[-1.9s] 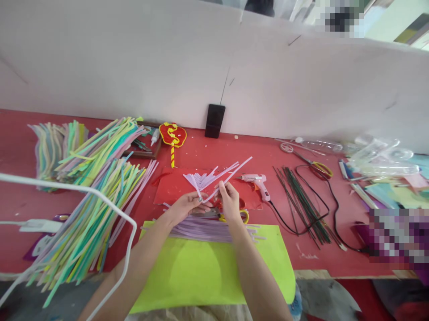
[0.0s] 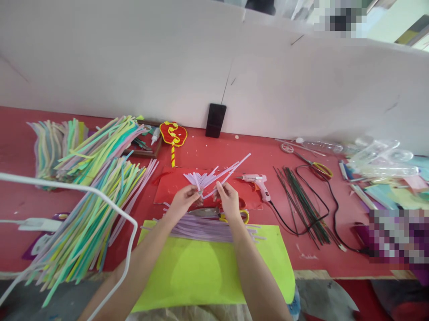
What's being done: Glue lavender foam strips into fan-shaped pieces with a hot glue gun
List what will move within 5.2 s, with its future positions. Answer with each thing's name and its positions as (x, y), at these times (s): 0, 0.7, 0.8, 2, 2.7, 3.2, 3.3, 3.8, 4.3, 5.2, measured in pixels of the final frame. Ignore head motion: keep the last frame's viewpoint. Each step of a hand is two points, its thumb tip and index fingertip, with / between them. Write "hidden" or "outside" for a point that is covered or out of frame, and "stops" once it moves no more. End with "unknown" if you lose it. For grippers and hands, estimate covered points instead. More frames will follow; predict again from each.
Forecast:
bent lavender strip: (219, 186) (209, 182) (209, 182) (214, 181) stops
left hand: (203, 193)/(200, 193) (197, 188)/(194, 192) (199, 189)/(196, 192) (195, 185)/(194, 189) (192, 187)/(193, 189) (192, 189)/(193, 190) (192, 189)/(193, 190) (192, 189)/(193, 190) (193, 191)/(194, 189) (196, 191)/(197, 192)
right hand: (218, 183)/(216, 191) (219, 183)/(219, 184) (218, 183)/(218, 185) (219, 181)/(219, 185) (219, 183)/(216, 178) (218, 183)/(221, 175) (218, 183)/(222, 174) (218, 184)/(220, 175) (217, 184)/(215, 180) (210, 190)/(204, 186)

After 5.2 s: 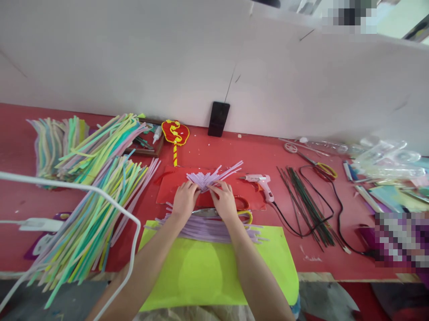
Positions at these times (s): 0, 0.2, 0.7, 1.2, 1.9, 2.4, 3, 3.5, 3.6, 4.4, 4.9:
left hand: (198, 191)/(200, 191) (198, 191)/(199, 190) (198, 192)/(199, 189) (200, 193)/(202, 192) (193, 189)/(195, 188) (207, 209)/(205, 192) stops
right hand: (213, 190)/(207, 186) (213, 191)/(206, 186) (214, 192)/(206, 186) (213, 192)/(206, 187) (214, 191)/(206, 187) (214, 191)/(206, 186) (219, 193)/(210, 185) (215, 197)/(212, 185) (216, 197)/(211, 185) (215, 200)/(209, 185) (216, 201)/(209, 185)

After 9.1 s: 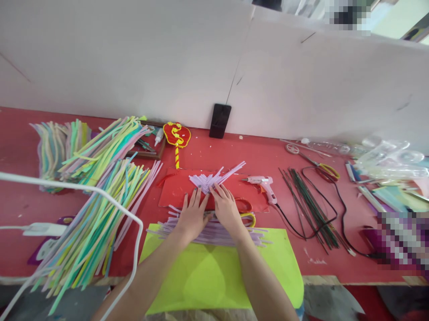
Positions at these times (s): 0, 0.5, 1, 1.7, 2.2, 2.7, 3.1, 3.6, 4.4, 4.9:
left hand: (210, 213)/(207, 194) (210, 213)/(207, 195) (210, 213)/(207, 195) (209, 212)/(205, 193) (191, 182)/(198, 176) (194, 178)/(201, 172) stops

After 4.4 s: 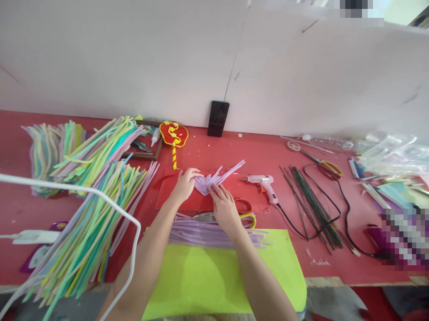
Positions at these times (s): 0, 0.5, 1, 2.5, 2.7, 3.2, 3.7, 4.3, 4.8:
left hand: (192, 180)/(200, 174) (191, 180)/(199, 174) (188, 180)/(195, 173) (184, 182)/(191, 176) (184, 182)/(190, 175) (184, 182)/(189, 175) (200, 188)/(203, 186) (204, 192)/(206, 191) (202, 192)/(205, 191)

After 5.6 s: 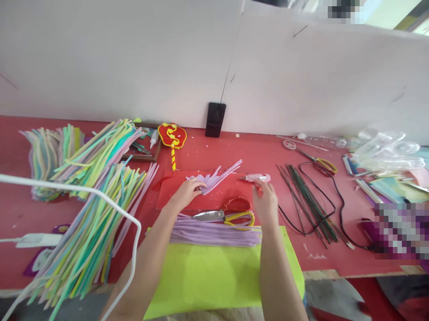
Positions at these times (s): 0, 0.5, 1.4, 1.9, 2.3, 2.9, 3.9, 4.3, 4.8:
pink hot glue gun: (262, 180) (263, 180) (231, 178) (229, 179) (228, 179) (228, 179) (232, 178) stops
right hand: (255, 188)/(252, 181) (266, 186)/(267, 188) (230, 189)/(238, 181) (231, 191)/(236, 184) (231, 191)/(235, 184) (233, 192)/(234, 186) (237, 190)/(238, 184) (233, 190)/(236, 184) (237, 189)/(236, 184)

